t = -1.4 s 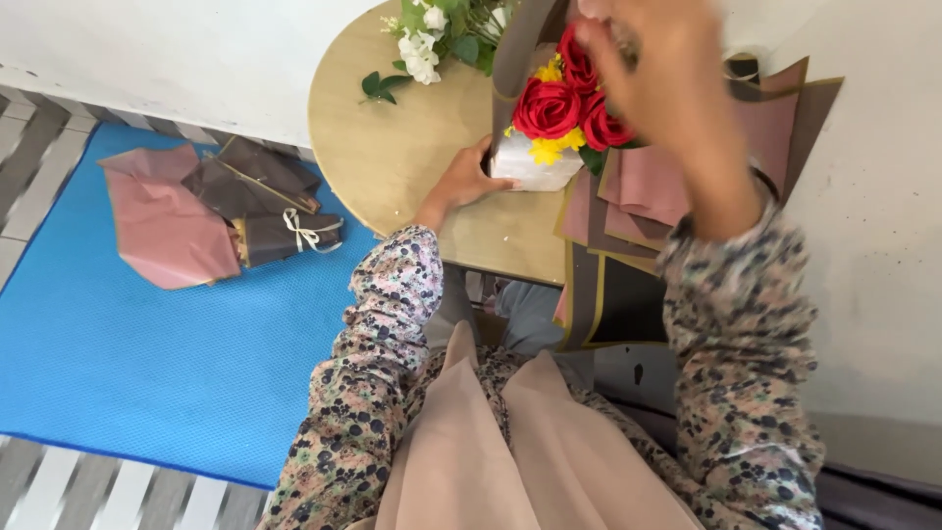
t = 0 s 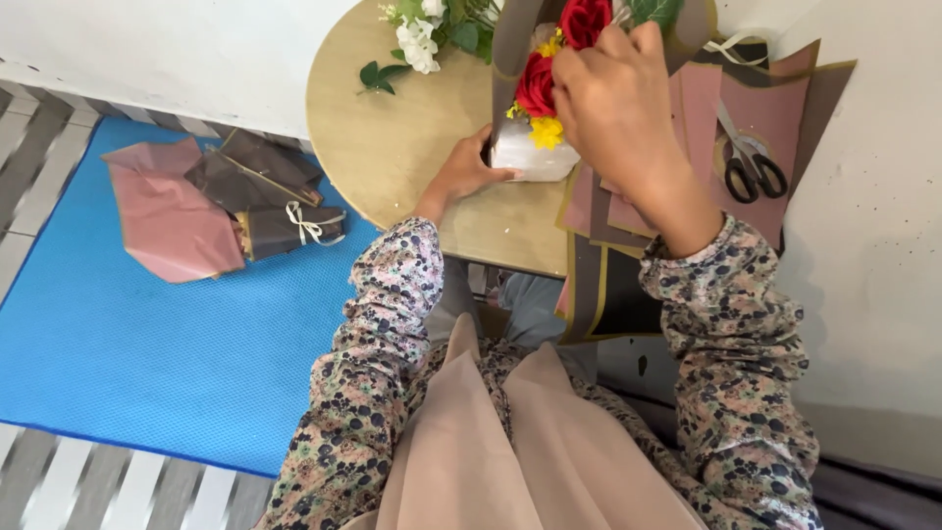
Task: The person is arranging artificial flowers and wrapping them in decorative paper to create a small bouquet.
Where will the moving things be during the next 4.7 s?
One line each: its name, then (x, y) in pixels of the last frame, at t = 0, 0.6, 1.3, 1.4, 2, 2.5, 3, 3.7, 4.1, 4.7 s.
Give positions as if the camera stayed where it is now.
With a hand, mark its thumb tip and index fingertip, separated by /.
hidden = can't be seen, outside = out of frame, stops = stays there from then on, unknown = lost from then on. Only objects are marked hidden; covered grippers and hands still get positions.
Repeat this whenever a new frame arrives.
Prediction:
right hand: (561, 72)/(569, 85) (545, 98)/(541, 75) (544, 111)/(530, 88) (571, 115)/(565, 102) (546, 117)/(582, 99) (577, 118)/(583, 111) (574, 104)/(575, 105) (554, 146)/(567, 132) (636, 103)/(621, 97) (634, 89)/(635, 77)

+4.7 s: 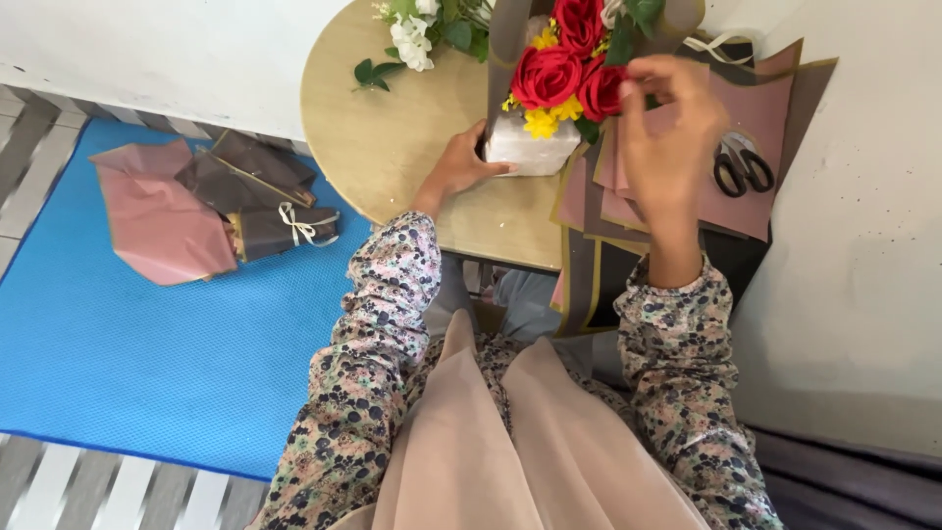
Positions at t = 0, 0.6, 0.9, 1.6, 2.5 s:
right hand: (625, 81)/(626, 69) (662, 68)/(628, 35) (705, 2)/(682, 5) (617, 20)/outside (602, 11)/(583, 11)

